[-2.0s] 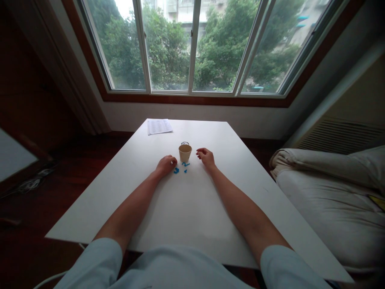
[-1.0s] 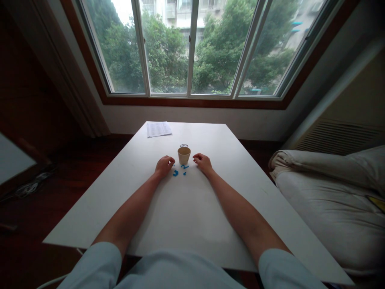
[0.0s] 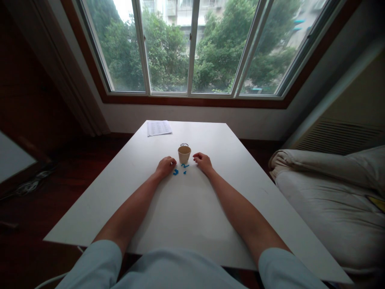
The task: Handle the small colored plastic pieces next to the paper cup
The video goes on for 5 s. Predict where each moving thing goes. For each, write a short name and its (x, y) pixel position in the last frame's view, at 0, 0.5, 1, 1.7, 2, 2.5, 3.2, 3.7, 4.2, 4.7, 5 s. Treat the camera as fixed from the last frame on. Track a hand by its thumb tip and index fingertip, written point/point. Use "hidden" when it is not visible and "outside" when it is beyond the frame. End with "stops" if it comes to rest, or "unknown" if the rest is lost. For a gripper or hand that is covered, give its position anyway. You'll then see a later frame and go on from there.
left hand: (174, 164)/(176, 165) (174, 164)/(177, 164) (174, 164)/(176, 165) (173, 161)/(176, 162) (172, 162)/(176, 163) (174, 164)/(177, 162) (174, 164)/(176, 166) (173, 163)/(176, 164) (175, 155)/(177, 156) (178, 150)/(180, 150) (180, 149)/(182, 149)

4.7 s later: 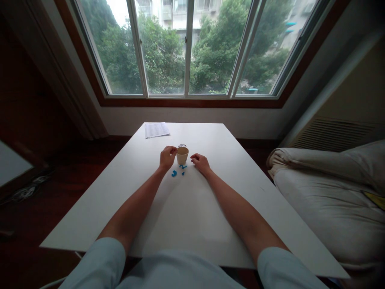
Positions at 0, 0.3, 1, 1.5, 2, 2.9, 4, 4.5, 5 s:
left hand: (176, 151)/(178, 151) (178, 150)/(180, 150) (179, 149)/(181, 149) (178, 149)/(180, 148) (171, 161)/(171, 162) (174, 173)/(175, 170) (174, 168)/(176, 168) stops
right hand: (194, 159)/(191, 158) (194, 159)/(191, 158) (193, 160)/(191, 158) (194, 160)/(191, 159) (189, 165)/(188, 166) (187, 169)/(186, 169) (184, 171)/(181, 168) (186, 170)/(184, 168) (187, 169)/(185, 169)

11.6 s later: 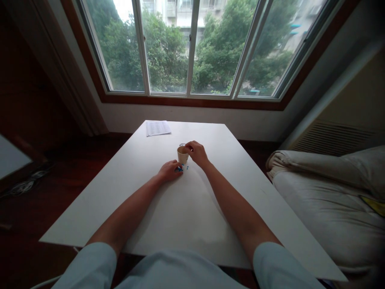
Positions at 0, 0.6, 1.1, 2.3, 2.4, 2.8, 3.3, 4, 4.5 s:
left hand: (182, 173)/(183, 169) (182, 172)/(184, 171) (180, 171)/(182, 170) (179, 166)/(182, 164) (179, 166)/(182, 164) (179, 166)/(181, 165) (181, 151)/(182, 150) (176, 166)/(177, 165) (177, 171)/(180, 172)
right hand: (187, 148)/(186, 148) (195, 148)/(193, 148) (189, 168)/(189, 166) (197, 152)/(195, 152) (196, 149)/(193, 149) (192, 147)/(189, 146) (198, 158)/(196, 157) (191, 164)/(190, 166) (184, 172)/(184, 172)

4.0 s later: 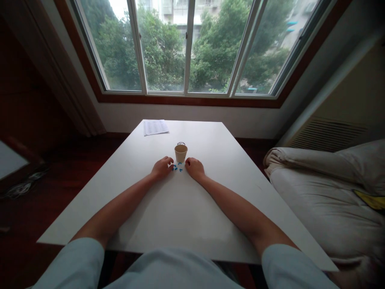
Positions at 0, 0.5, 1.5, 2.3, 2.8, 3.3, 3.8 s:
left hand: (173, 165)/(174, 163) (175, 169)/(177, 170) (172, 162)/(175, 163) (171, 158)/(172, 158) (179, 169)/(179, 167) (177, 167)/(177, 169) (173, 166)/(174, 168)
right hand: (188, 162)/(187, 164) (182, 170)/(181, 170) (183, 170)/(183, 170) (184, 161)/(184, 163) (185, 147)/(183, 147) (183, 168)/(181, 167) (183, 168)/(181, 167)

